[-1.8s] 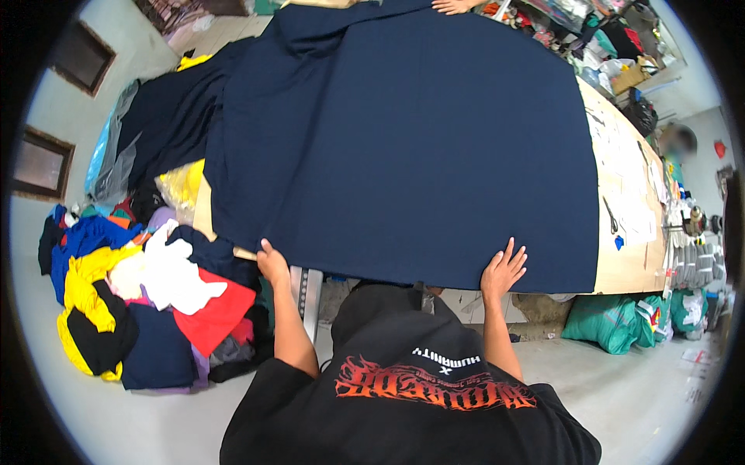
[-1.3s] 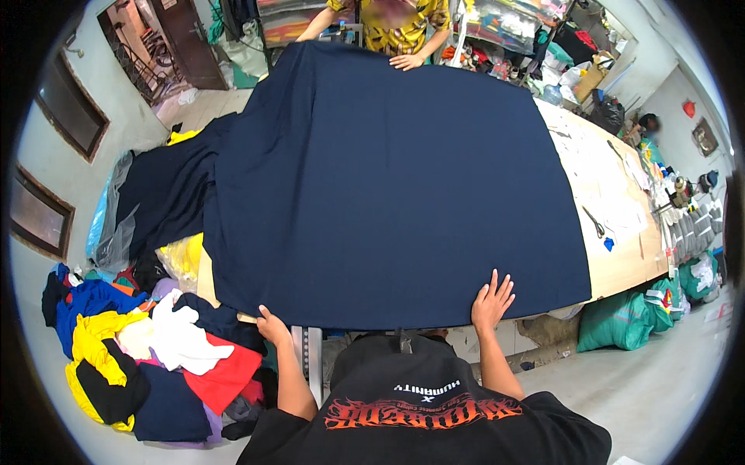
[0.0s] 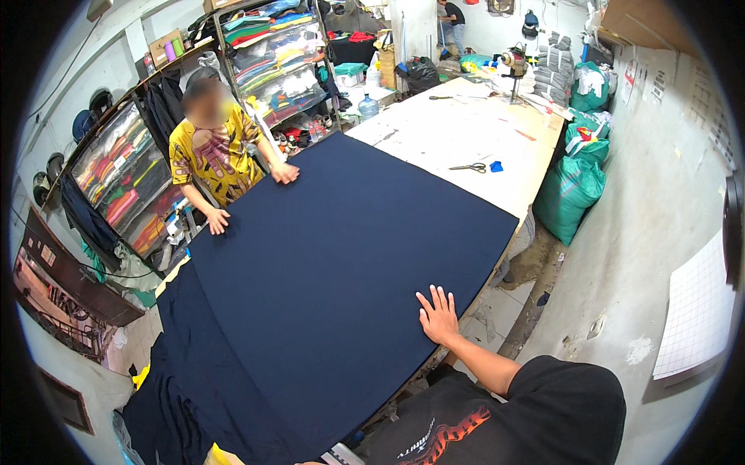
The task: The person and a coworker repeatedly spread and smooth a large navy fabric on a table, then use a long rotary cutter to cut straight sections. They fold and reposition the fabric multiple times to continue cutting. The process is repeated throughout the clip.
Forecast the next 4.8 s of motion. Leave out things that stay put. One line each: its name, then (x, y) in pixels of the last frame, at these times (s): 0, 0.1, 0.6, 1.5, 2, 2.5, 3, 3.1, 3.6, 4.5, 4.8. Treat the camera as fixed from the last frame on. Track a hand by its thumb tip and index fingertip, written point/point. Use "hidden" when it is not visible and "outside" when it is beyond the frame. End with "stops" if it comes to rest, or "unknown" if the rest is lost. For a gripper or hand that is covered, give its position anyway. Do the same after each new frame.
electric rotary cutter with blue handle: (178, 226) (178, 226) (178, 226) (178, 226) (178, 226) outside (297, 446) (268, 408) (159, 256) stops
long aluminium cutter rail: (341, 456) (341, 456) (341, 456) (341, 456) (341, 456) (341, 456) (341, 456) (341, 456) (341, 456) (257, 389) (255, 391)
left hand: (293, 450)/(295, 454) (292, 451)/(294, 455) (284, 449)/(279, 450) (336, 386)/(337, 381) (308, 404)/(312, 401) outside outside (282, 438)/(283, 433) (320, 295)/(322, 305) outside outside

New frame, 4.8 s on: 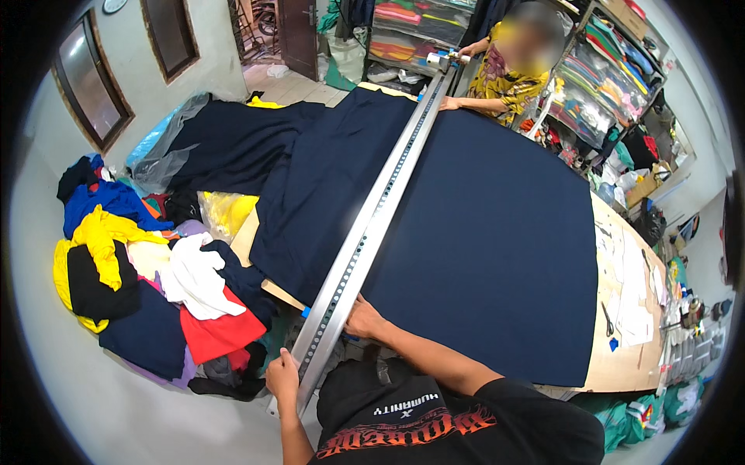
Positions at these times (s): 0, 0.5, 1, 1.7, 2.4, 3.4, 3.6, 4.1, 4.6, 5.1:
large navy fabric: (436, 227) (436, 227) (487, 246) (523, 247) (476, 194) (513, 210) (513, 242) (525, 260) (529, 272) (512, 267)
long aluminium cutter rail: (370, 227) (343, 337) stops
left hand: (283, 350)/(290, 366) (309, 287)/(294, 292) (353, 230)/(355, 237) (565, 377)/(556, 383) (423, 240)/(412, 242) (475, 307)/(474, 314) (440, 318)/(440, 319) (399, 270)/(400, 266) (377, 310)/(362, 305) (383, 297)/(379, 293)
right hand: (340, 321)/(334, 304) (421, 315)/(428, 295) (441, 329)/(450, 309) (587, 340)/(574, 330) (555, 278)/(562, 274) (583, 315)/(583, 316) (587, 360)/(587, 360) (593, 359)/(591, 359) (597, 369)/(596, 372) (575, 376)/(576, 380)

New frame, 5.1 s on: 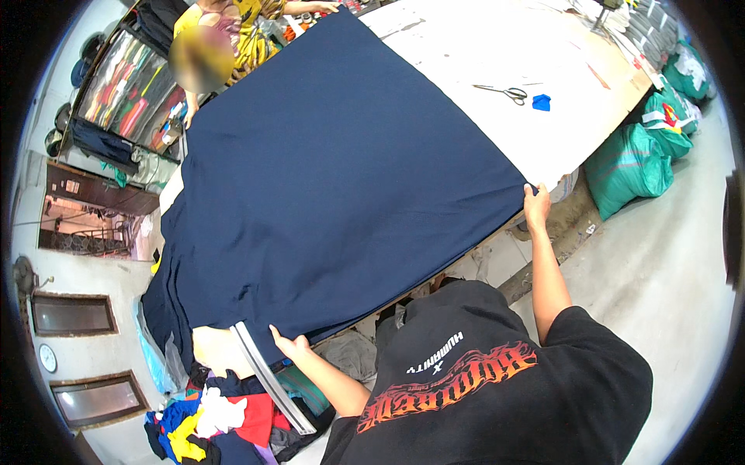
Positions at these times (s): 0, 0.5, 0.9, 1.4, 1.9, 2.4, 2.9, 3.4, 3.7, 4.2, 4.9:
large navy fabric: (338, 180) (340, 182) (329, 188) (334, 180) (339, 186) (342, 180) (328, 221) (328, 221) (328, 221) (308, 211) (294, 214)
left hand: (268, 326)/(274, 319) (267, 344)/(281, 343) (271, 343)/(283, 339) (277, 346)/(288, 340) (276, 348)/(288, 346) (271, 344)/(271, 353) (313, 458)/(550, 394) outside (210, 367)/(235, 372) (235, 316)/(249, 321) (241, 346)/(251, 340)
right hand: (527, 186)/(536, 185) (530, 186)/(537, 186) (534, 184)/(539, 186) (533, 183)/(538, 189) (534, 183)/(539, 188) (533, 189)/(537, 190) (452, 191)/(450, 171) (508, 165)/(520, 152) (462, 188)/(470, 168) (395, 243)/(398, 221) (398, 241)/(401, 219)

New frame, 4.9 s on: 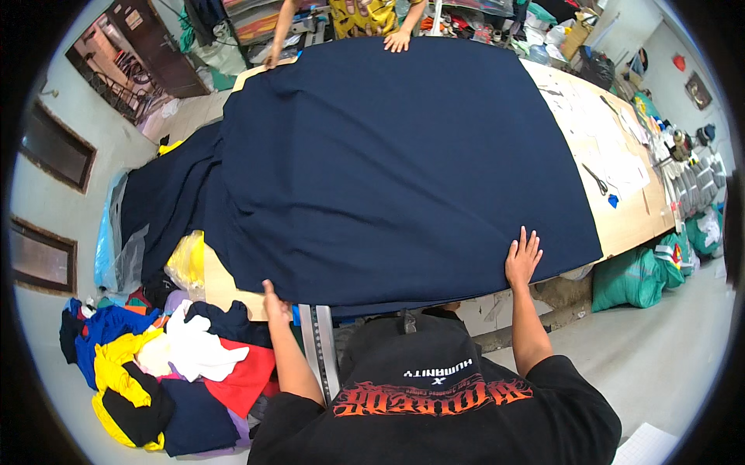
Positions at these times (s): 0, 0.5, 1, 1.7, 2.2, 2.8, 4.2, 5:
electric rotary cutter with blue handle: hidden hidden hidden (322, 12) (322, 12) (322, 12) (322, 12) (296, 303)
left hand: (263, 281)/(274, 279) (265, 307)/(271, 312) (271, 302)/(269, 308) (272, 306)/(269, 305) (377, 255)/(362, 235) (375, 257)/(362, 237) (302, 265)/(286, 258) (294, 333)/(293, 336)

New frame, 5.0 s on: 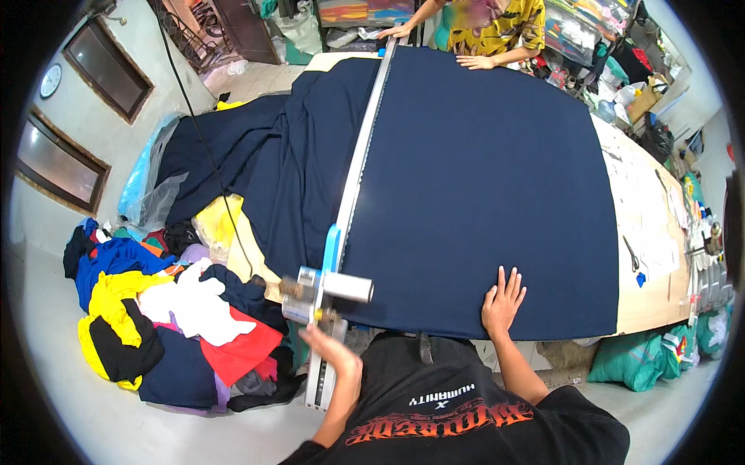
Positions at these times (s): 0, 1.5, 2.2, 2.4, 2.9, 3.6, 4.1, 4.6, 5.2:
large navy fabric: (436, 192) (436, 192) (436, 192) (436, 192) (436, 192) (445, 192) (437, 171) (480, 170) (499, 189)
electric rotary cutter with blue handle: (320, 298) (389, 15) stops
long aluminium cutter rail: (355, 180) (345, 204) (344, 213) (348, 220) (343, 350) stops
left hand: (308, 324)/(304, 325) (305, 356)/(315, 367) (299, 352)/(310, 367) (298, 342)/(303, 350) (311, 258)/(308, 266) (512, 311)/(499, 323) (528, 288)/(534, 288) (458, 231)/(456, 224) (468, 253)/(436, 243)
right hand: (496, 289)/(505, 269) (357, 291)/(364, 264) (387, 271)/(389, 247) (406, 265)/(412, 240) (445, 303)/(449, 280) (499, 291)/(487, 279) (598, 267)/(602, 270) (642, 287)/(644, 273) (612, 297)/(611, 294)

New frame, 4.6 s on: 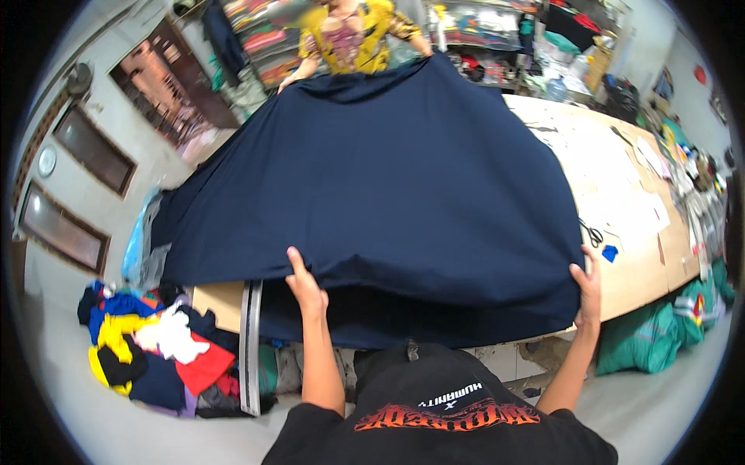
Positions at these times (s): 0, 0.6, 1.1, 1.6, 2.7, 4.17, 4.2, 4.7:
large navy fabric: (378, 192) (410, 206) (418, 215) (430, 212) (431, 229) (431, 245) (428, 243) (432, 227)
left hand: (293, 251)/(308, 246) (287, 266)/(282, 263) (281, 301)/(289, 307) (261, 289)/(266, 290) (251, 285)/(259, 277) (248, 320)/(246, 324) (249, 322)/(247, 326) (256, 322)/(255, 330)
right hand: (572, 269)/(580, 250) (554, 288)/(561, 285) (539, 314)/(545, 314) (571, 300)/(573, 298) (599, 292)/(600, 293) (567, 317)/(573, 311) stops

